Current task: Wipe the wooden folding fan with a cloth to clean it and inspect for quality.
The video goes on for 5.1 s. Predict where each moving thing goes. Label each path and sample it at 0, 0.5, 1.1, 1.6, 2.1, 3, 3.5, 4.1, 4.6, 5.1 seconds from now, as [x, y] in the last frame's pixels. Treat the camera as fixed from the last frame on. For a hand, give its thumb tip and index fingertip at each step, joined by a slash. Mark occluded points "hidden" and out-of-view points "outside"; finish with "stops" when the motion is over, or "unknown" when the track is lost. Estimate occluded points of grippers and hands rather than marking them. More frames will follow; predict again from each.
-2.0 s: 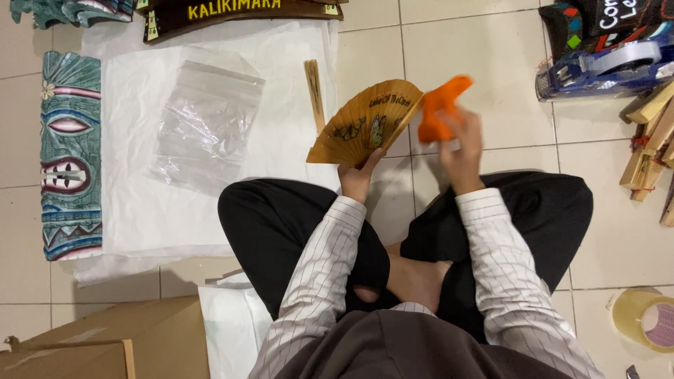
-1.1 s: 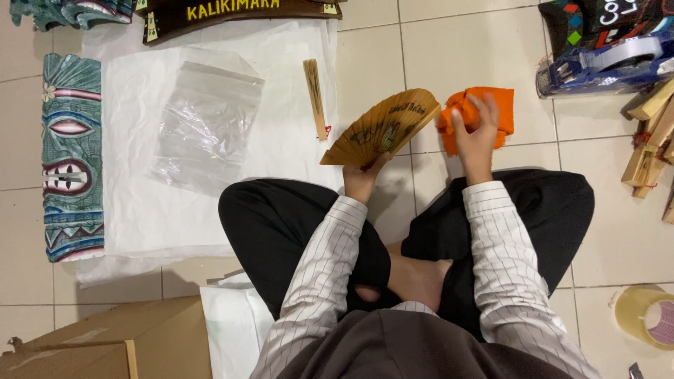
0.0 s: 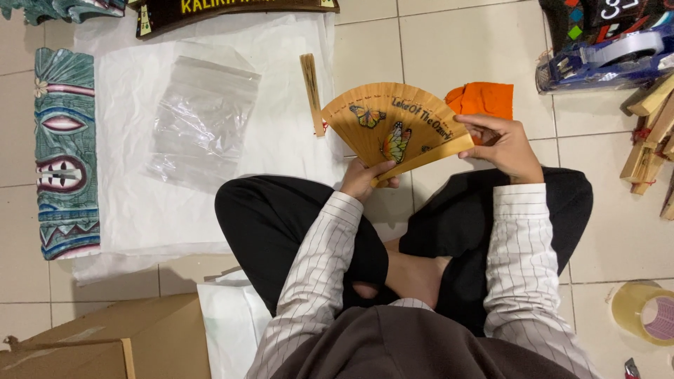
wooden folding fan with butterfly print: [392, 128] [392, 129] [392, 130] [383, 130] [390, 135] [398, 144] [397, 144] [397, 143] [396, 143] [375, 132]
left hand: [396, 163]/[389, 156] [397, 164]/[393, 158] [400, 163]/[395, 157] [401, 155]/[393, 153] [403, 164]/[390, 153] [411, 169]/[394, 150] [411, 174]/[394, 151] [410, 171]/[397, 153] [415, 180]/[401, 163] [399, 157]/[377, 145]
right hand: [456, 157]/[458, 116] [459, 156]/[462, 124] [456, 155]/[458, 126] [417, 136]/[439, 97] [404, 137]/[440, 108] [433, 119]/[441, 117] [433, 121]/[440, 119] [436, 114]/[441, 114] [440, 119]/[443, 113] [450, 137]/[470, 103]

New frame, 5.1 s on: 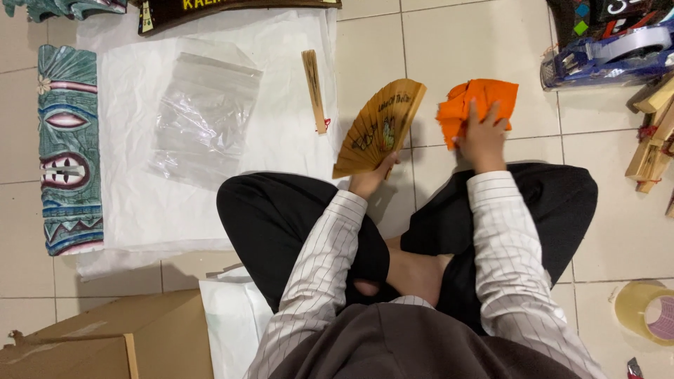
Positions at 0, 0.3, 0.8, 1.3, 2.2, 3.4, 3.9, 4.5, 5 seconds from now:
wooden folding fan with butterfly print: [379, 128] [373, 128] [374, 127] [393, 134] [392, 132] [396, 132] [402, 138] [401, 135] [394, 129]
orange cloth: [477, 106] [426, 126] [408, 117] [437, 102] [455, 112] [423, 162] [481, 95] [469, 111] [463, 124]
left hand: [403, 154]/[381, 142] [402, 147]/[381, 159] [390, 153]/[396, 162] [406, 161]/[410, 170] [405, 162]/[402, 162] [407, 160]/[400, 152] [415, 167]/[414, 172] [410, 168]/[409, 183] [408, 165]/[404, 180]
right hand: [455, 134]/[475, 99] [436, 133]/[442, 122] [413, 133]/[414, 119] [445, 122]/[433, 115] [460, 109]/[456, 103] [414, 140]/[409, 136] [494, 94]/[491, 78] [483, 97]/[474, 95] [467, 102]/[463, 97]

